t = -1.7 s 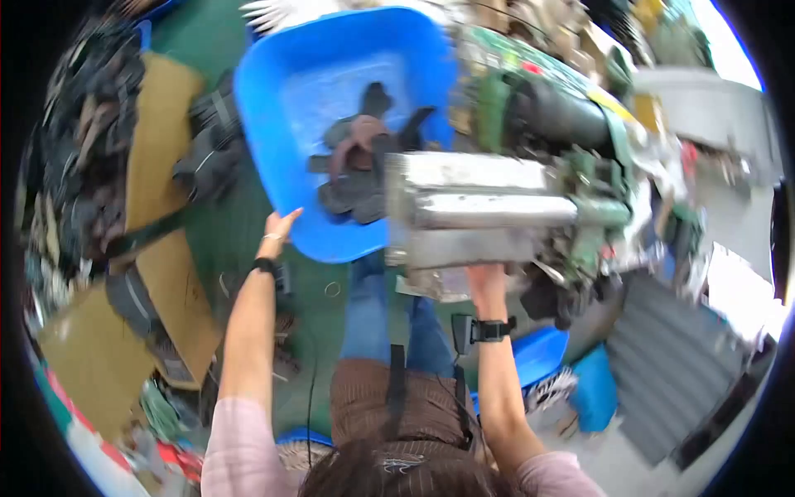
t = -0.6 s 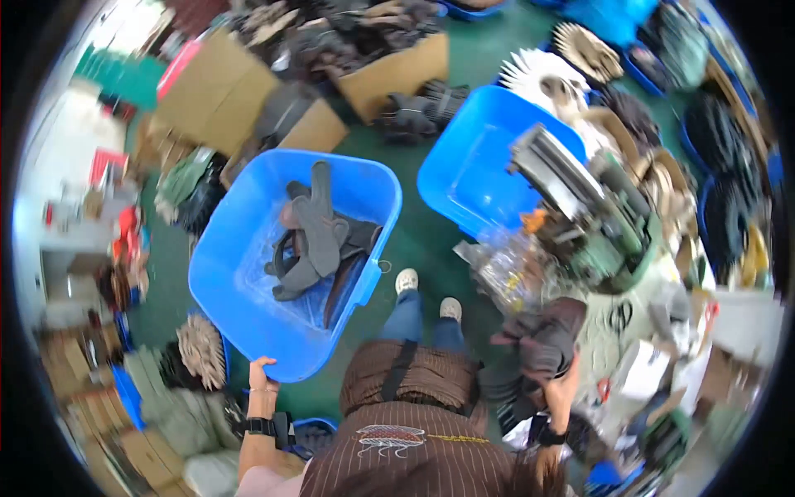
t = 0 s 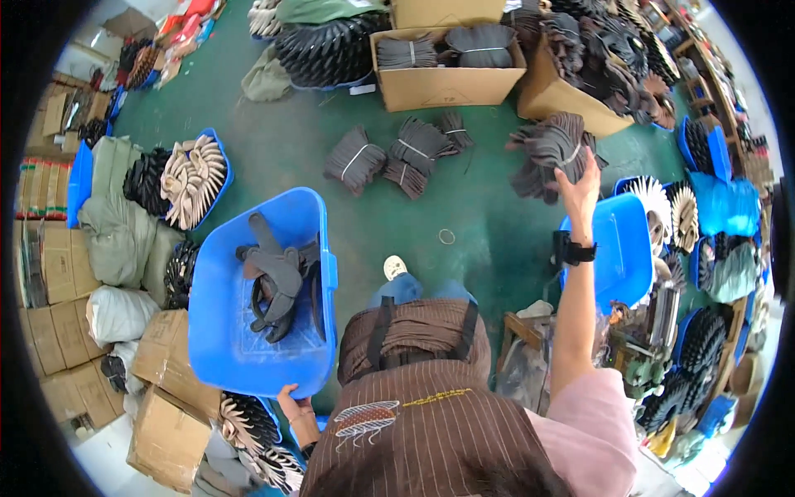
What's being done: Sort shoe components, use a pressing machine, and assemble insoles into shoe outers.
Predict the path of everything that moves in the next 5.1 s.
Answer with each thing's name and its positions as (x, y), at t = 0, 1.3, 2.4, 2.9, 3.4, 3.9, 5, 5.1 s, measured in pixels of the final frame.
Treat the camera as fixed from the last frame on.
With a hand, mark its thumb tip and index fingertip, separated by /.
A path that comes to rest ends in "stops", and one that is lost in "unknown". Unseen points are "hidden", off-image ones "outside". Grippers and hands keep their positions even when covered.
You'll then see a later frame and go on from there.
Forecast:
blue plastic tub: (263, 296) (174, 77) (133, 54) (110, 73) (87, 113) (74, 136) (56, 183) (55, 188)
heap of loose grey and brown insoles: (280, 280) (184, 64) (139, 46) (115, 66) (89, 107) (76, 132) (57, 177) (56, 183)
left hand: (293, 386)/(286, 375) (152, 139)/(154, 142) (120, 86)/(119, 87) (102, 100)/(102, 103) (82, 137)/(82, 140) (71, 161)/(71, 164) (56, 195)/(56, 197) (56, 200)/(56, 202)
right hand: (554, 174)/(580, 149) (209, 19)/(219, 22) (159, 14)/(162, 15) (128, 37)/(131, 37) (97, 85)/(98, 85) (79, 114)/(82, 111) (59, 160)/(60, 158) (57, 167)/(59, 164)

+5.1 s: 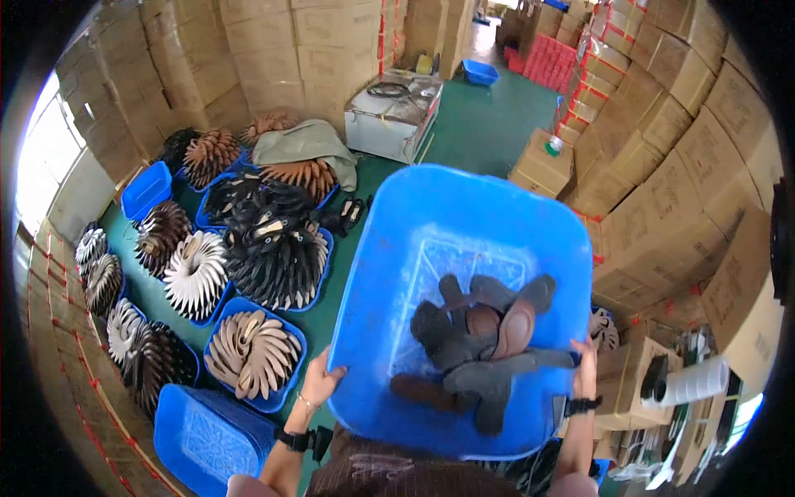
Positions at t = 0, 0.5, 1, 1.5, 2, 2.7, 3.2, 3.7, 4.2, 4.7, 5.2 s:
blue plastic tub: (461, 313) (489, 145) (476, 82) (510, 64) (531, 61) (568, 67) (593, 77) (616, 89) (639, 107) (658, 121) (675, 141)
heap of loose grey and brown insoles: (482, 345) (496, 217) (478, 127) (508, 103) (525, 90) (563, 93) (588, 101) (610, 109) (632, 125) (652, 138) (669, 155)
left hand: (347, 361)/(345, 342) (405, 157)/(407, 149) (420, 96)/(416, 94) (470, 57)/(468, 56) (492, 51)/(487, 53) (541, 55)/(542, 57) (573, 65)/(575, 67) (598, 76)/(599, 78) (626, 94)/(627, 95) (646, 109)/(646, 111) (669, 129)/(669, 131)
right hand: (578, 338)/(585, 328) (565, 188)/(567, 189) (522, 86)/(524, 91) (544, 79)/(546, 82) (551, 68)/(553, 71) (586, 78)/(588, 82) (607, 88)/(609, 91) (628, 99)/(629, 102) (647, 117)/(648, 120) (667, 131)/(668, 134) (681, 150)/(682, 156)

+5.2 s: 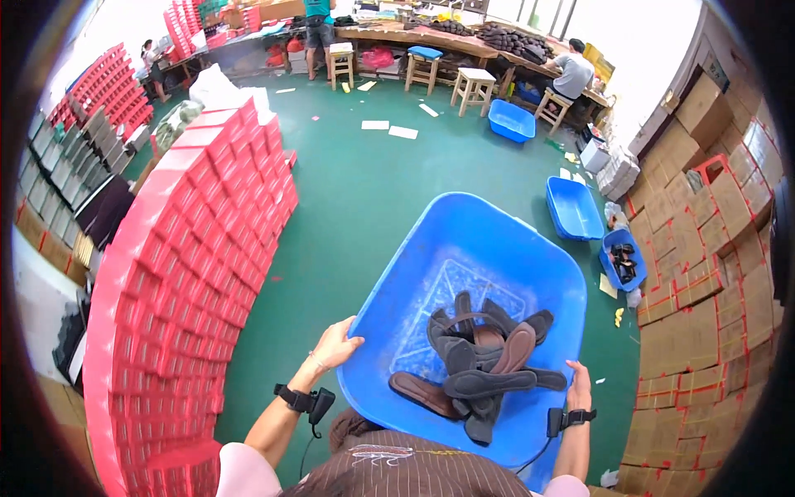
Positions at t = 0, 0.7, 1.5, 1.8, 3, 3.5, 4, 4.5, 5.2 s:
blue plastic tub: (466, 333) (447, 106) (444, 49) (445, 54) (470, 2) outside outside (500, 25) (473, 75)
heap of loose grey and brown insoles: (482, 363) (471, 197) (456, 108) (455, 86) (493, 44) (481, 40) (478, 34) stops
left hand: (361, 338)/(363, 323) (384, 131)/(382, 130) (405, 63)/(404, 64) (408, 39)/(408, 41) (462, 38)/(464, 41) (472, 37)/(474, 41) (476, 36)/(477, 40) (481, 28)/(485, 31) (471, 43)/(472, 45)
right hand: (568, 361)/(573, 354) (520, 141)/(523, 148) (488, 63)/(486, 65) (485, 40)/(484, 41) outside outside outside (504, 15)/(508, 16) (473, 69)/(473, 72)

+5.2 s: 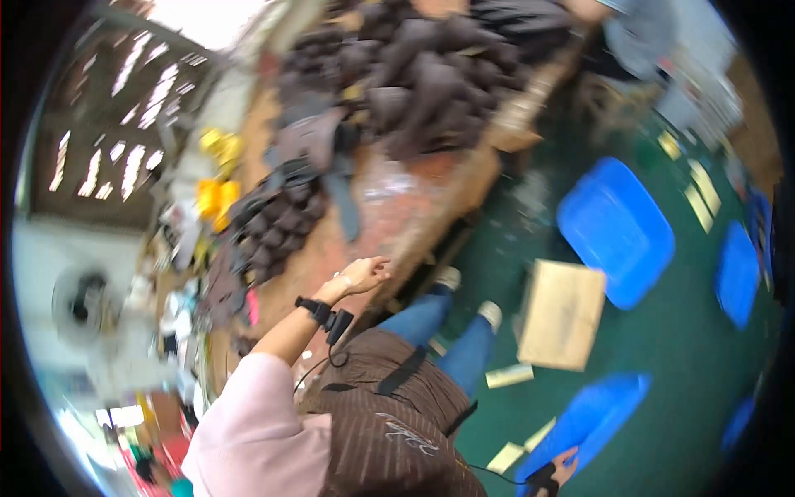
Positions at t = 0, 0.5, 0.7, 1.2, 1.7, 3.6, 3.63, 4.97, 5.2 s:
blue plastic tub: (586, 429) (507, 387) (486, 389) (288, 362) stops
brown flat shoe with bow: (252, 287) (252, 287) (252, 287) (252, 287) (252, 287) (326, 343) (326, 343) (315, 321) (312, 322)
brown insole with grey underside: hidden hidden hidden hidden (320, 219) (283, 342) (283, 343) (265, 352) (267, 344)
left hand: (384, 277)/(384, 259) (294, 308)/(285, 295) (305, 335)/(285, 316) (322, 349)/(292, 327) (280, 305)/(258, 294) (319, 365)/(279, 363) (320, 365)/(279, 363) (338, 356)/(331, 345) (338, 352)/(329, 342)
right hand: (567, 416)/(571, 413) (535, 350)/(538, 347) (532, 367)/(537, 363) (390, 262)/(389, 252) (364, 196)/(378, 176) (315, 363)/(304, 356) (315, 363)/(305, 356) (308, 342)/(300, 340) (311, 327)/(300, 320)

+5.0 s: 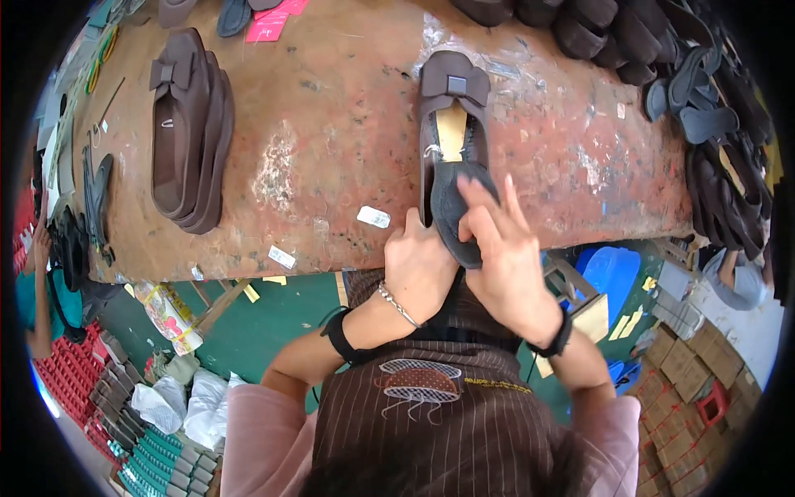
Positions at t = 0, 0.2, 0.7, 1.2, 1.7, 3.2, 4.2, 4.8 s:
brown flat shoe with bow: (453, 147) (452, 145) (460, 141) (462, 139) (437, 147) (150, 118) stops
brown flat shoe with bow: outside outside outside outside outside (524, 71) (412, 175) (409, 181)
brown insole with grey underside: (462, 205) (448, 154) (454, 152) (459, 150) (433, 157) (142, 132) stops
brown insole with grey underside: hidden hidden hidden hidden (726, 123) (683, 256) (448, 166) (436, 170)
left hand: (450, 252)/(450, 219) (457, 246)/(454, 214) (457, 246)/(455, 215) (457, 248)/(453, 223) (447, 246)/(440, 223) (479, 169)/(461, 138) (375, 218)/(289, 155) (383, 227)/(290, 156)
right hand: (471, 209)/(468, 194) (461, 160)/(442, 120) (462, 153)/(459, 116) (452, 148)/(450, 115) (443, 160)/(429, 140) (642, 251)/(637, 200) (414, 207)/(394, 187) (399, 209)/(389, 189)

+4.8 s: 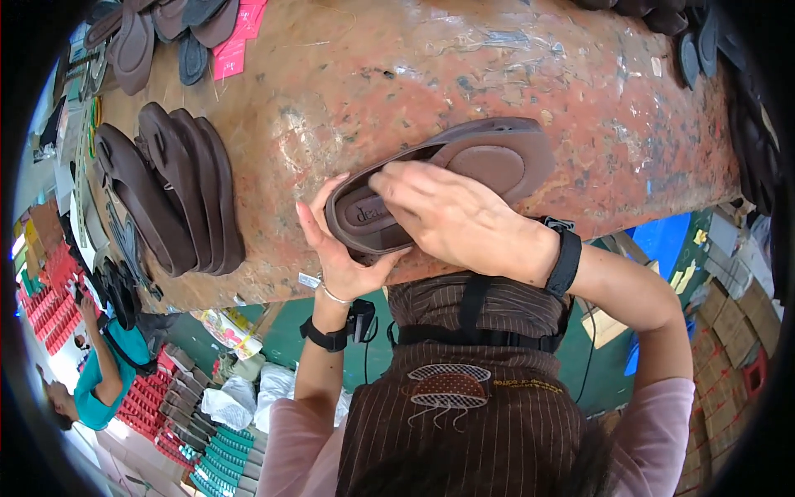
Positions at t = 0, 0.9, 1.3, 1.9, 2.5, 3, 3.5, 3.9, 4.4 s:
brown flat shoe with bow: (422, 193) (466, 141) (460, 133) (472, 132) (457, 136) (71, 189) (133, 198) stops
brown flat shoe with bow: outside outside outside outside outside outside outside outside (421, 182)
brown insole with grey underside: (447, 184) (468, 177) (444, 183) (443, 173) (469, 157) (74, 195) hidden hidden hidden
brown insole with grey underside: hidden hidden hidden hidden hidden hidden (755, 128) (726, 235) (488, 202)
left hand: (405, 241)/(285, 201) (475, 247)/(466, 190) (482, 247)/(473, 222) (487, 246)/(478, 209) (485, 247)/(475, 224) (141, 238)/(130, 243) (282, 95)/(173, 52) (559, 80)/(515, 36) (400, 246)/(338, 196)
right hand: (417, 225)/(403, 204) (492, 72)/(499, 38) (474, 163)/(460, 132) (478, 155)/(467, 96) (449, 123)/(453, 118) unknown

